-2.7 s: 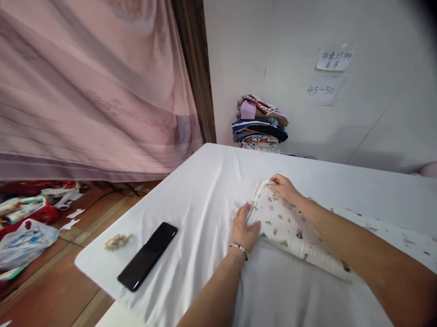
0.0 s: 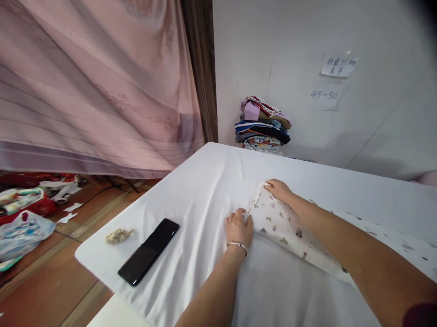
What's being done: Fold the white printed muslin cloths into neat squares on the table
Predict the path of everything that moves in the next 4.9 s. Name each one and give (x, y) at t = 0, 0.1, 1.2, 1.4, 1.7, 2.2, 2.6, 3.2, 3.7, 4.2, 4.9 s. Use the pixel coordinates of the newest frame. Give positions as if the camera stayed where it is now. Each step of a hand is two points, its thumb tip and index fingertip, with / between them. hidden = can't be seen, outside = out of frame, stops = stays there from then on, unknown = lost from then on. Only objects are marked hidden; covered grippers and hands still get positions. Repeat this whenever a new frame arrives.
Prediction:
white printed muslin cloth: (324, 232) (324, 232) (367, 250) (360, 249) (354, 247) (359, 243) (359, 243) (359, 243) (359, 243) (359, 243) (377, 256)
left hand: (248, 217)/(246, 213) (247, 217)/(246, 212) (244, 215)/(243, 210) (244, 214)/(242, 209) (245, 213)/(243, 210) (286, 220)/(278, 205) (293, 224)/(280, 206) (301, 210)/(289, 195) unknown
right hand: (266, 186)/(265, 187) (265, 185)/(264, 186) (280, 210)/(280, 196) (282, 210)/(280, 197) (308, 221)/(305, 205) (312, 220)/(307, 205) (370, 246)/(359, 225) (366, 236)/(357, 216) (357, 232)/(349, 214) outside unknown

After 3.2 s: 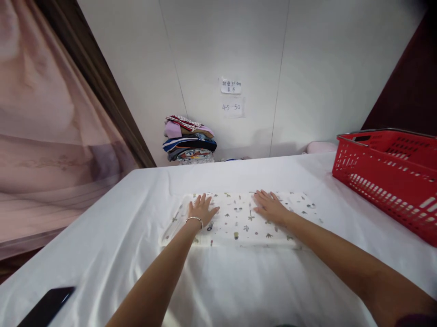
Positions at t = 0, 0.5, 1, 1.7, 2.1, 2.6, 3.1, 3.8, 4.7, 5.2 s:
white printed muslin cloth: (241, 218) (241, 218) (241, 218) (253, 221) (250, 229) (253, 231) stops
right hand: (256, 209)/(254, 196) (254, 207)/(252, 196) (311, 232)/(309, 219) unknown

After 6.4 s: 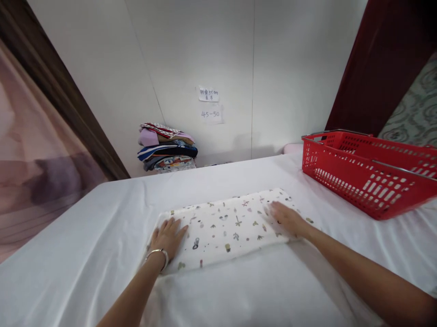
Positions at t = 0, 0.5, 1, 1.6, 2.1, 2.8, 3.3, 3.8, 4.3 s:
white printed muslin cloth: (229, 226) (229, 226) (229, 216) (228, 215) (229, 223) (226, 217) (221, 215) (232, 212) (232, 210)
left hand: (184, 228)/(177, 219) (185, 213)/(177, 208) (186, 210)/(182, 206) (187, 209)/(187, 207) (188, 209)/(189, 205) (181, 208)/(176, 208) (172, 213)/(167, 213) (181, 229)/(174, 233) (175, 232)/(175, 229)
right hand: (273, 212)/(271, 205) (279, 193)/(281, 193) (278, 191)/(281, 193) (281, 193)/(283, 189) (282, 196)/(280, 192) (270, 187)/(274, 182) (290, 205)/(293, 200) unknown

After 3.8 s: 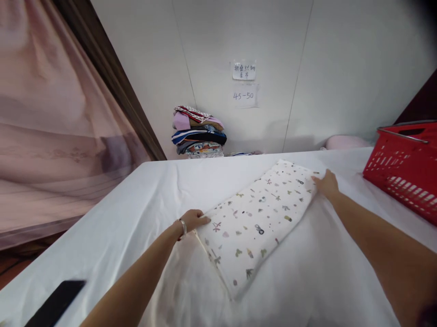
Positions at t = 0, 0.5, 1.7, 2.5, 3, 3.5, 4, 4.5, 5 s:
white printed muslin cloth: (263, 212) (267, 208) (265, 221) (261, 230) (262, 230) (262, 231) (262, 230) stops
left hand: (210, 220)/(203, 223) (204, 223)/(204, 219) (200, 243)/(200, 237) (200, 246)/(198, 244) (198, 245)/(195, 249) (202, 245)/(201, 241) (201, 246)/(200, 242) (196, 238)/(195, 248) (195, 238)/(193, 249)

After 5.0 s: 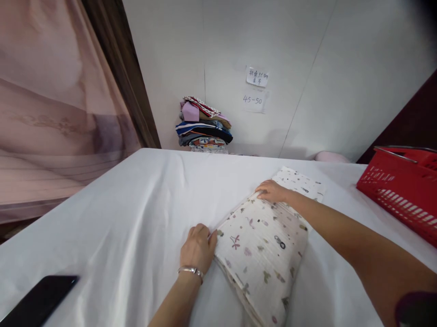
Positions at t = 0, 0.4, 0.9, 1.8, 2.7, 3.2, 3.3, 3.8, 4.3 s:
left hand: (214, 230)/(210, 242) (215, 230)/(210, 243) (215, 230)/(210, 243) (218, 231)/(211, 242) (216, 231)/(211, 244) (215, 232)/(212, 239) (215, 232)/(212, 239) (216, 231)/(212, 239) (214, 232)/(213, 233)
right hand: (258, 197)/(255, 193) (264, 192)/(260, 192) (262, 192)/(262, 195) (262, 193)/(261, 194) (259, 194)/(259, 194) (268, 189)/(264, 186) (270, 187)/(266, 185) (269, 184)/(264, 179) (267, 186)/(268, 179)

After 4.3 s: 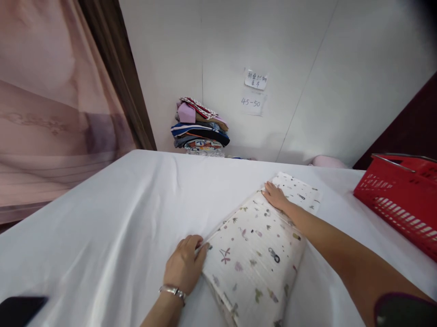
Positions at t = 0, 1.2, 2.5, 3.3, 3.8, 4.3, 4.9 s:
white printed muslin cloth: (270, 233) (279, 233) (289, 230) (282, 227) (279, 224) (278, 215) (275, 213)
left hand: (204, 245)/(203, 245) (203, 239)/(202, 236) (271, 182)/(269, 174) (276, 182)/(273, 180) (270, 192)/(263, 191) (251, 194)/(244, 188) (279, 230)/(267, 211)
right hand: (263, 192)/(264, 185) outside (344, 219)/(331, 210) (318, 206)/(317, 198) (316, 207)/(315, 201) (314, 216)/(312, 205) (298, 231)/(289, 212)

